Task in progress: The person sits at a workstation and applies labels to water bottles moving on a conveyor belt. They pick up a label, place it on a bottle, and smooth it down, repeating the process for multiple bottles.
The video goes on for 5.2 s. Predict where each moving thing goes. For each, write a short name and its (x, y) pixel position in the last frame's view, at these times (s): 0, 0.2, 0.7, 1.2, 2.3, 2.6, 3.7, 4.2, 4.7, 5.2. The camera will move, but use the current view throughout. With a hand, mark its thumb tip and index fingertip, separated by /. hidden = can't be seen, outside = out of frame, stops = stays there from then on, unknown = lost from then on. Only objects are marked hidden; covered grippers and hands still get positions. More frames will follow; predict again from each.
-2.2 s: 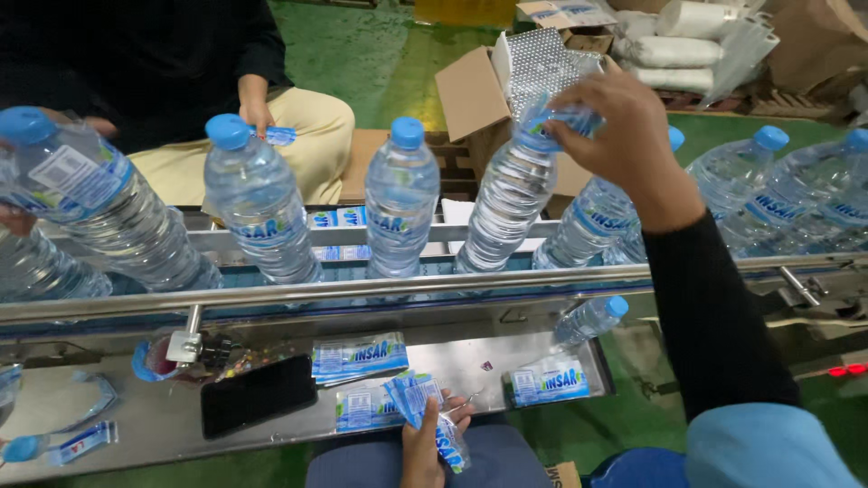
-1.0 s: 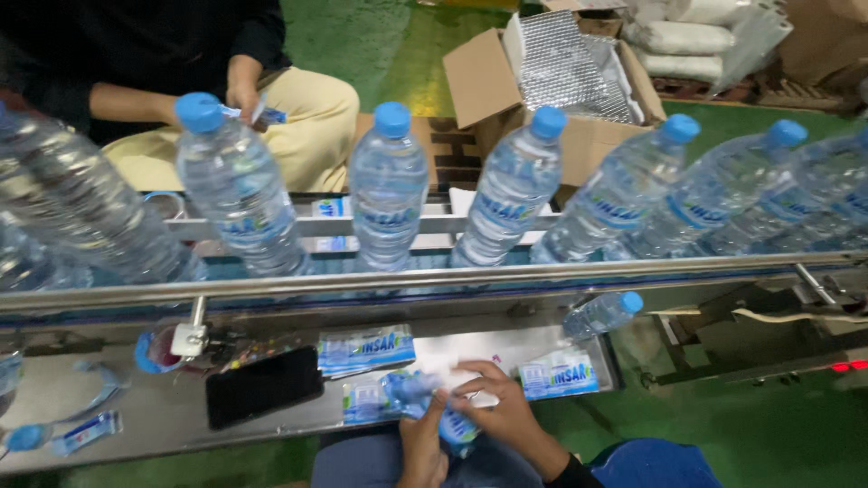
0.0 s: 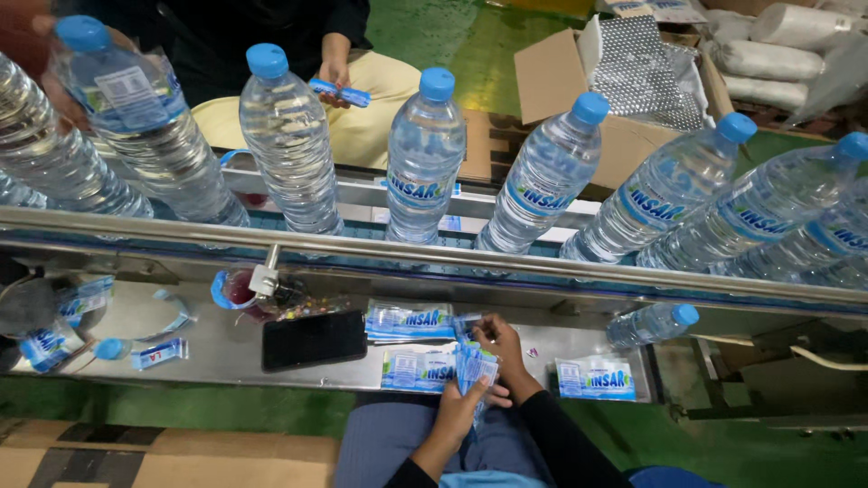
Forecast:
small bunch of blue labels: (473, 373) (472, 373) (473, 372) (473, 373) (475, 374) (477, 374) (480, 382) (476, 379) (470, 377) (457, 386)
blue INSAR sleeve label: (468, 327) (467, 328) (467, 328) (467, 329) (470, 331) (561, 278) (637, 170) (663, 187) (674, 216) (710, 223)
left hand: (486, 377)/(494, 374) (484, 376)/(493, 377) (485, 377)/(494, 376) (486, 378)/(495, 377) (487, 378)/(498, 379) (487, 380)/(491, 384) (492, 383)/(505, 389) (487, 382)/(500, 384) (484, 377)/(491, 371) (471, 377)/(467, 369)
right hand: (475, 329)/(477, 327) (474, 329)/(476, 327) (474, 330)/(476, 328) (475, 330)/(478, 328) (476, 331)/(477, 329) (576, 283)/(577, 292) (646, 150)/(705, 83) (672, 187)/(790, 118) (671, 212)/(805, 168) (498, 369)/(498, 367)

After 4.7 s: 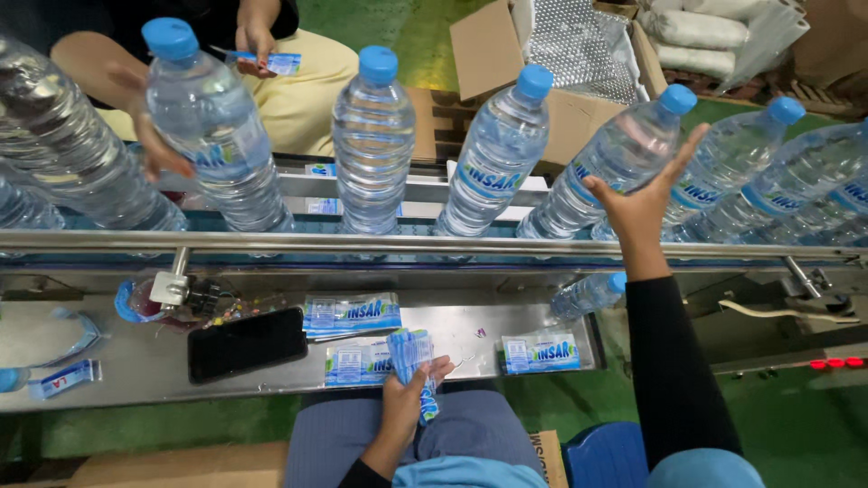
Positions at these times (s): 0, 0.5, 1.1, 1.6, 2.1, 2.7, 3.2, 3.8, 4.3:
small bunch of blue labels: (414, 363) (403, 374) (412, 370) (408, 370) (408, 371) (418, 356) (397, 326) stops
blue INSAR sleeve label: (597, 187) (629, 192) hidden hidden hidden hidden hidden hidden hidden
blue INSAR sleeve label: hidden (428, 375) (493, 91) (496, 151) (544, 166) (595, 175) (595, 175) hidden hidden
blue INSAR sleeve label: hidden hidden hidden hidden hidden (418, 338) (427, 322) (472, 89) (498, 134)
left hand: (427, 363)/(436, 355) (416, 363)/(414, 355) (417, 357)/(441, 356) (417, 358)/(438, 356) (411, 362)/(422, 346) (433, 341)/(418, 333) (412, 319)/(405, 326) (392, 313)/(425, 315) (394, 317)/(428, 319)
right hand: (589, 184)/(706, 132) (437, 354)/(438, 351) (505, 64)/(509, 52) (524, 141)/(591, 53) (539, 171)/(642, 101) (444, 331)/(438, 324) (452, 312)/(457, 313) (471, 53)/(480, 45) (505, 149)/(584, 49)

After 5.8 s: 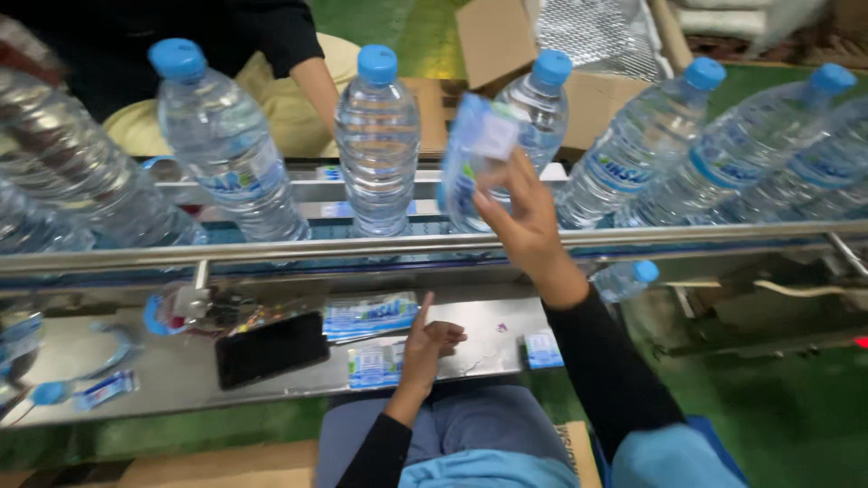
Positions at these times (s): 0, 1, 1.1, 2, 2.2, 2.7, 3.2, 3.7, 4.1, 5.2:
stack of blue bottle labels: (370, 314) (370, 314) (370, 314) (370, 314) (370, 314) (370, 314) (370, 314) (377, 315) (407, 353) (446, 380)
blue INSAR sleeve label: (477, 156) (453, 120) (467, 122) (556, 132) (572, 151) (598, 168) (540, 170) (540, 170) hidden hidden
left hand: (444, 323)/(429, 296) (469, 345)/(411, 312) (463, 344)/(406, 312) (431, 378)/(362, 349) (404, 404)/(320, 378) (372, 404)/(269, 395) (368, 385)/(323, 360) (399, 385)/(391, 364) (425, 350)/(420, 324) (438, 356)/(453, 347)
right hand: (473, 192)/(472, 190) (453, 107)/(489, 20) (463, 114)/(512, 27) (540, 144)/(643, 71) (550, 163)/(656, 101) (574, 180)/(691, 146) (392, 341)/(381, 303) (390, 332)/(385, 300) (441, 396)/(443, 345) (500, 306)/(500, 308)

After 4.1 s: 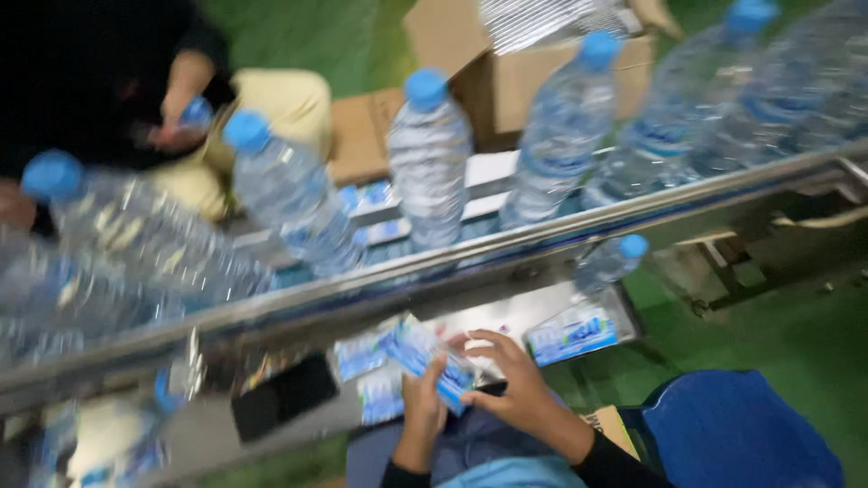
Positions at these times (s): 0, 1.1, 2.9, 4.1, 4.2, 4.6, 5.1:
stack of blue bottle labels: (427, 362) (474, 384) (483, 389) (469, 377) (466, 375) (460, 373) (458, 376)
blue INSAR sleeve label: hidden (496, 326) (604, 155) hidden hidden hidden hidden
blue INSAR sleeve label: hidden hidden hidden (634, 63) (624, 70) (616, 169) (677, 157)
left hand: (447, 358)/(442, 331) (463, 361)/(480, 350) (491, 371)/(486, 356) (462, 361)/(475, 349) (459, 361)/(472, 348) (455, 359)/(466, 347) (466, 367)/(461, 350)
right hand: (459, 405)/(459, 354) (516, 309)/(516, 311) (491, 368)/(493, 324) (641, 28)/(646, 21) (624, 38)/outside (613, 150)/(715, 62) (637, 170)/(767, 147)

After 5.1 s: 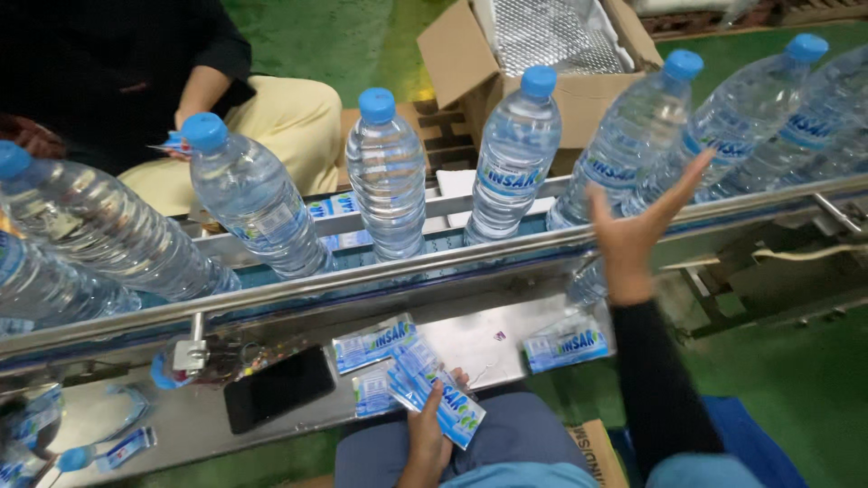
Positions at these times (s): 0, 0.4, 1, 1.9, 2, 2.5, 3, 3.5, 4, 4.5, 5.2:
blue INSAR sleeve label: hidden hidden hidden (627, 40) (648, 25) (618, 80) (637, 134) (654, 159) (697, 156) (697, 156) hidden
blue INSAR sleeve label: hidden hidden hidden hidden hidden hidden hidden hidden hidden (501, 276) (609, 65)
left hand: (441, 383)/(436, 366) (443, 381)/(439, 366) (450, 388)/(439, 374) (434, 376)/(441, 361) (434, 375)/(441, 361) (432, 377)/(439, 363) (431, 379)/(436, 365) (431, 380)/(435, 365) (445, 386)/(445, 366) (445, 385)/(457, 365) (429, 380)/(448, 365)
right hand: (590, 185)/(697, 162) (627, 147)/(763, 82) (457, 380)/(456, 344) outside/(689, 25) outside/(697, 14) (637, 58)/(635, 35) (654, 123)/(699, 54) (630, 160)/(750, 113) (455, 388)/(471, 324) (543, 258)/(540, 261) (632, 55)/(634, 61)

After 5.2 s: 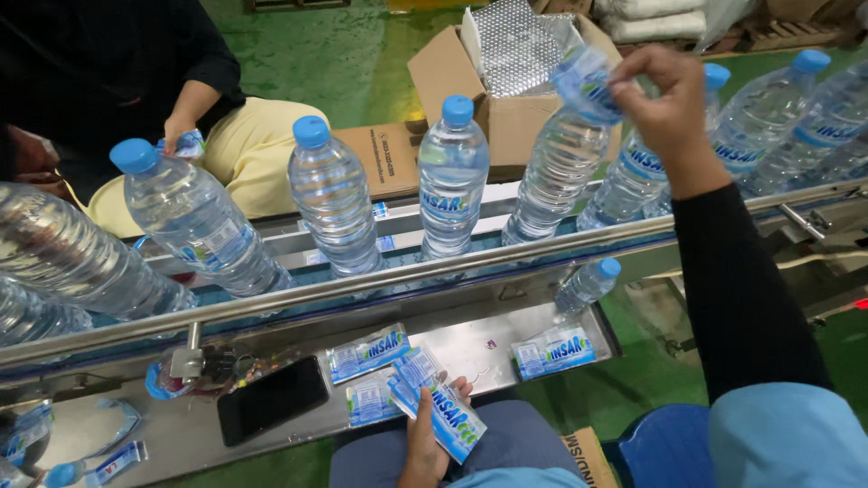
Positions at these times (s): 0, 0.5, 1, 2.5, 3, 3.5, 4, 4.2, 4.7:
blue INSAR sleeve label: (589, 85) (605, 143) (619, 170) hidden hidden hidden hidden hidden hidden
blue INSAR sleeve label: hidden hidden hidden (559, 160) (557, 127) (579, 179) (619, 176) stops
blue INSAR sleeve label: hidden hidden hidden hidden hidden hidden hidden (439, 386) (502, 270)
left hand: (426, 388)/(445, 374) (427, 389)/(445, 375) (440, 394)/(440, 376) (444, 390)/(454, 378) (438, 390)/(446, 377) (433, 389)/(445, 376) (437, 395)/(433, 383) (440, 397)/(432, 383) (427, 391)/(438, 376)
right hand: (610, 77)/(611, 82) (599, 134)/(642, 67) (610, 173)/(719, 136) (568, 204)/(579, 185) (571, 122)/(598, 53) (579, 177)/(666, 117) (448, 384)/(453, 360) (450, 384)/(450, 384) (513, 285)/(513, 281)

